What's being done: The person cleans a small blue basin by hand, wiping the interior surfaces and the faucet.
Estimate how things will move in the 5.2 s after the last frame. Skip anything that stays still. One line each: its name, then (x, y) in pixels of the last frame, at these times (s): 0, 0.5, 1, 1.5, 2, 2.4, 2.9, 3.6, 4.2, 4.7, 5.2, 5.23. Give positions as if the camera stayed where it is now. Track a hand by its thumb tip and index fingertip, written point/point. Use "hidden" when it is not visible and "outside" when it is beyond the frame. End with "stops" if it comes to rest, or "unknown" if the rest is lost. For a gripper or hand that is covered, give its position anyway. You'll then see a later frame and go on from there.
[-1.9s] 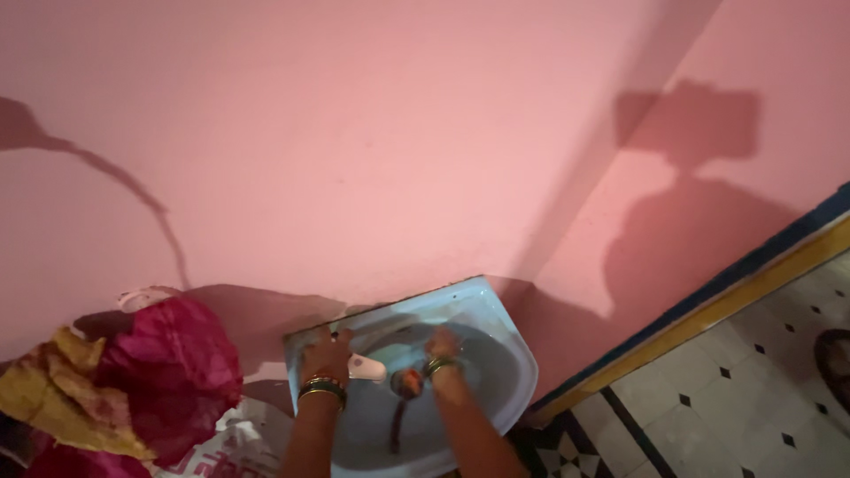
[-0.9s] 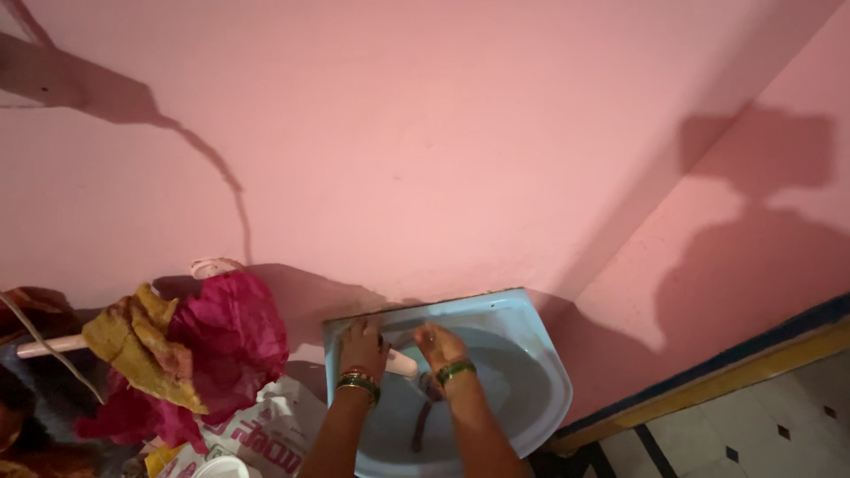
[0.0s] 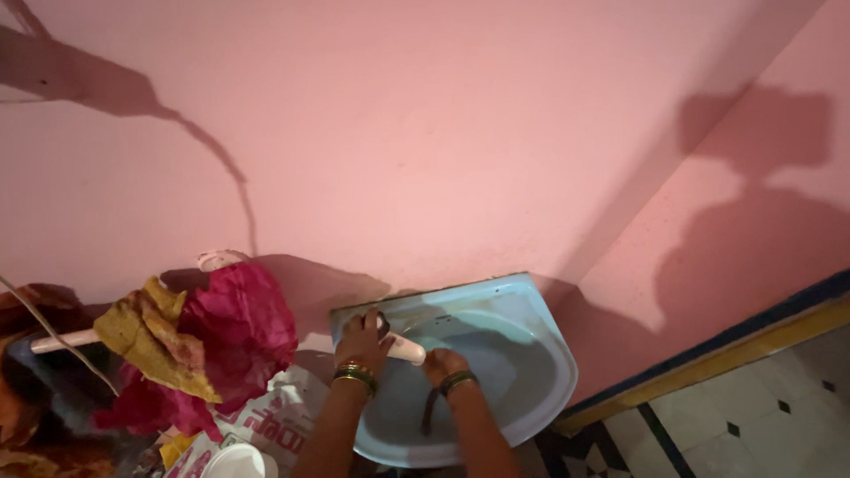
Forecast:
scrub brush with orange bristles: (429, 409) (429, 409) (431, 401) (491, 369) (392, 414) (470, 402) (525, 413) (537, 436) (546, 469) outside outside outside
left hand: (390, 341)/(373, 309) (389, 339)/(385, 320) (397, 331)/(372, 316) (395, 335)/(387, 319) (389, 333)/(379, 311) (386, 327)/(384, 315) (394, 327)/(388, 311) (389, 326)/(392, 311) (387, 334)/(378, 301) (375, 346)/(376, 309) stops
right hand: (422, 353)/(427, 360) (421, 341)/(424, 344) (425, 399)/(432, 378) (489, 362)/(493, 359) (418, 405)/(422, 405) (473, 402)/(495, 408) (529, 434)/(533, 417) (555, 423)/(557, 417) (543, 434)/(551, 436) (482, 460)/(496, 468) outside (435, 476)/outside

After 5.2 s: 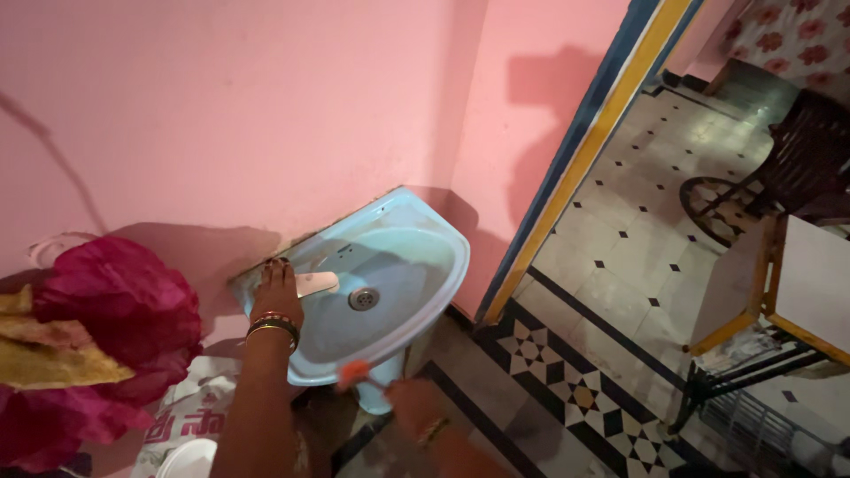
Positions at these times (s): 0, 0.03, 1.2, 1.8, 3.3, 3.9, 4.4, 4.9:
scrub brush with orange bristles: (361, 377) (377, 368) (469, 299) (477, 278) (405, 219) (333, 235) (386, 235) (460, 254)
left hand: (289, 293)/(285, 262) (289, 293)/(285, 262) (291, 290)/(290, 257) (293, 290)/(285, 259) (286, 272)/(284, 271) stops
right hand: (387, 390)/(399, 393) (393, 386)/(405, 390) (471, 313)/(456, 333) (480, 284)/(474, 297) (412, 235)/(416, 236) (362, 243)/(353, 235) (397, 248)/(401, 246) (469, 261)/(470, 257)

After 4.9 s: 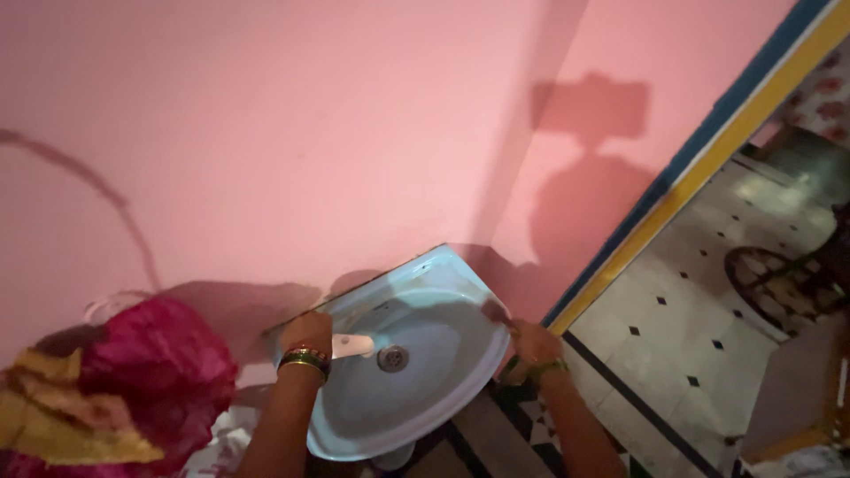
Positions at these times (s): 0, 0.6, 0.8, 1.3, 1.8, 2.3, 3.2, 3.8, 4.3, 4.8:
scrub brush with orange bristles: (501, 316) (356, 336) (394, 314) (398, 344) (320, 390) (433, 388) (369, 402) (380, 375) (389, 379) (399, 384)
left hand: (319, 335)/(322, 329) (316, 340)/(315, 337) (315, 339)/(316, 332) (314, 346)/(317, 337) (317, 341)/(319, 333) (315, 349)/(320, 336) (333, 335)/(323, 327) (328, 332)/(323, 329) (338, 344)/(327, 324) (344, 343)/(324, 319)
right hand: (510, 326)/(511, 320) (389, 352)/(375, 337) (420, 334)/(407, 322) (414, 355)/(408, 351) (344, 402)/(328, 390) (432, 397)/(444, 397) (388, 397)/(383, 399) (398, 384)/(396, 381) (381, 340)/(376, 336) (393, 324)/(390, 327)

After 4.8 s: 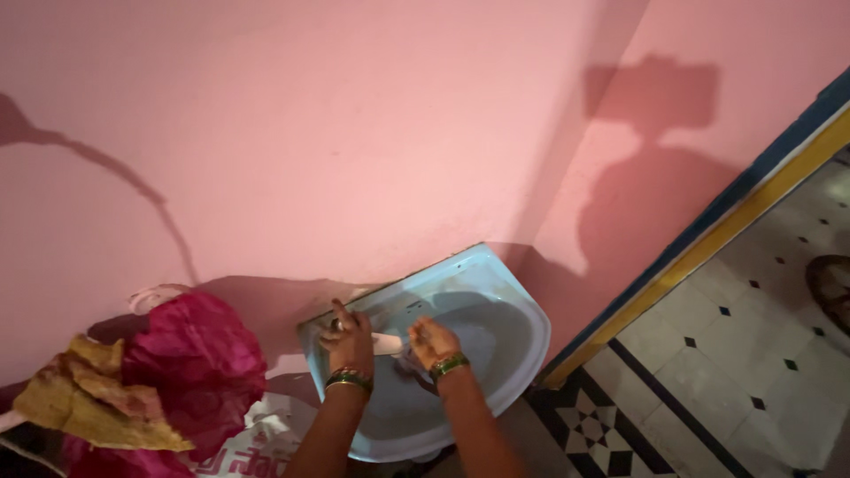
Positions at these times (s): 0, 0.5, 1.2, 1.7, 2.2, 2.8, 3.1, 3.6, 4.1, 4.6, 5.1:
scrub brush with orange bristles: (420, 380) (417, 373) (423, 314) (421, 285) (440, 288) (462, 284) (387, 297) (469, 271) (494, 260) (426, 303) (460, 286)
left hand: (368, 335)/(349, 310) (360, 331)/(340, 298) (360, 326)/(350, 310) (362, 334)/(354, 326) (357, 323)/(354, 319) (364, 333)/(353, 313) (363, 324)/(326, 294) (368, 332)/(334, 296) (363, 335)/(347, 314) (366, 328)/(351, 294) (364, 326)/(351, 292)
right hand: (417, 320)/(414, 322) (425, 377)/(436, 373) (446, 321)/(444, 318) (457, 306)/(450, 287) (461, 310)/(461, 295) (468, 312)/(467, 284) (417, 319)/(408, 301) (479, 302)/(472, 277) (498, 285)/(494, 268) (459, 327)/(445, 303) (473, 315)/(468, 292)

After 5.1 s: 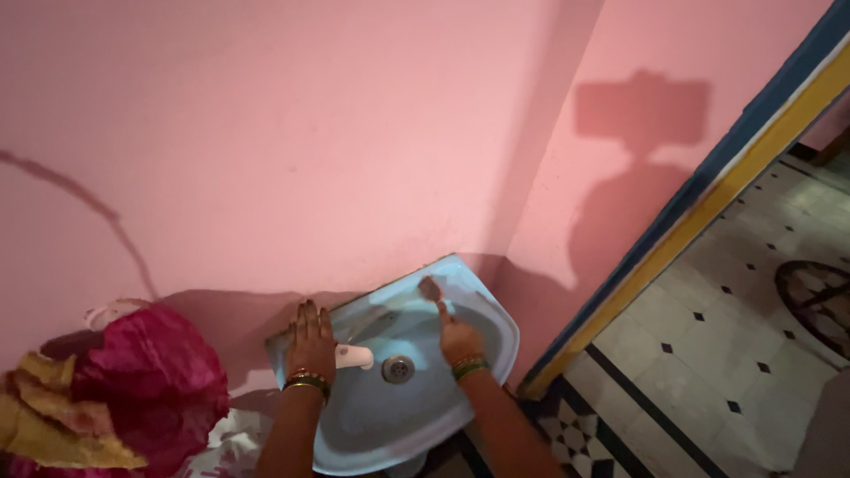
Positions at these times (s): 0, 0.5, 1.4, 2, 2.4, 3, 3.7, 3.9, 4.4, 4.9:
scrub brush with orange bristles: (434, 295) (487, 335) (407, 322) (406, 320) (433, 329) (446, 333) (455, 355) (362, 420) (427, 363) (438, 350)
right hand: (449, 323)/(444, 300) (498, 350)/(497, 342) (421, 343)/(421, 330) (427, 330)/(414, 325) (434, 327)/(419, 325) (456, 335)/(455, 335) (443, 362)/(466, 361) (384, 411)/(390, 413) (416, 365)/(433, 367) (423, 351)/(448, 358)

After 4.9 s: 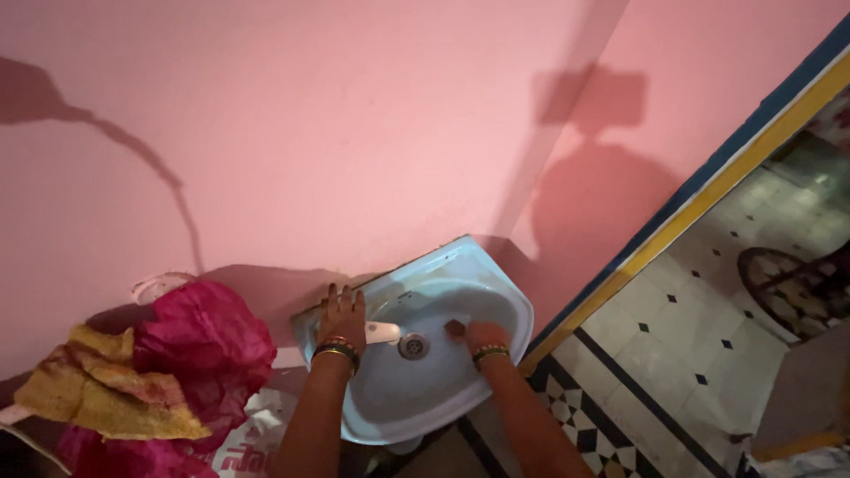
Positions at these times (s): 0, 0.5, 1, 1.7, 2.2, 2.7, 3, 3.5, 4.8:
scrub brush with orange bristles: (458, 331) (444, 337) (394, 365) (408, 352) (468, 343) (436, 372) (455, 344) (473, 325) (425, 354)
right hand: (445, 331)/(466, 338) (442, 339)/(458, 340) (411, 358)/(416, 358) (412, 353)/(396, 349) (463, 352)/(479, 348) (447, 368)/(455, 364) (443, 350)/(455, 351) (458, 325)/(480, 333) (441, 350)/(439, 349)

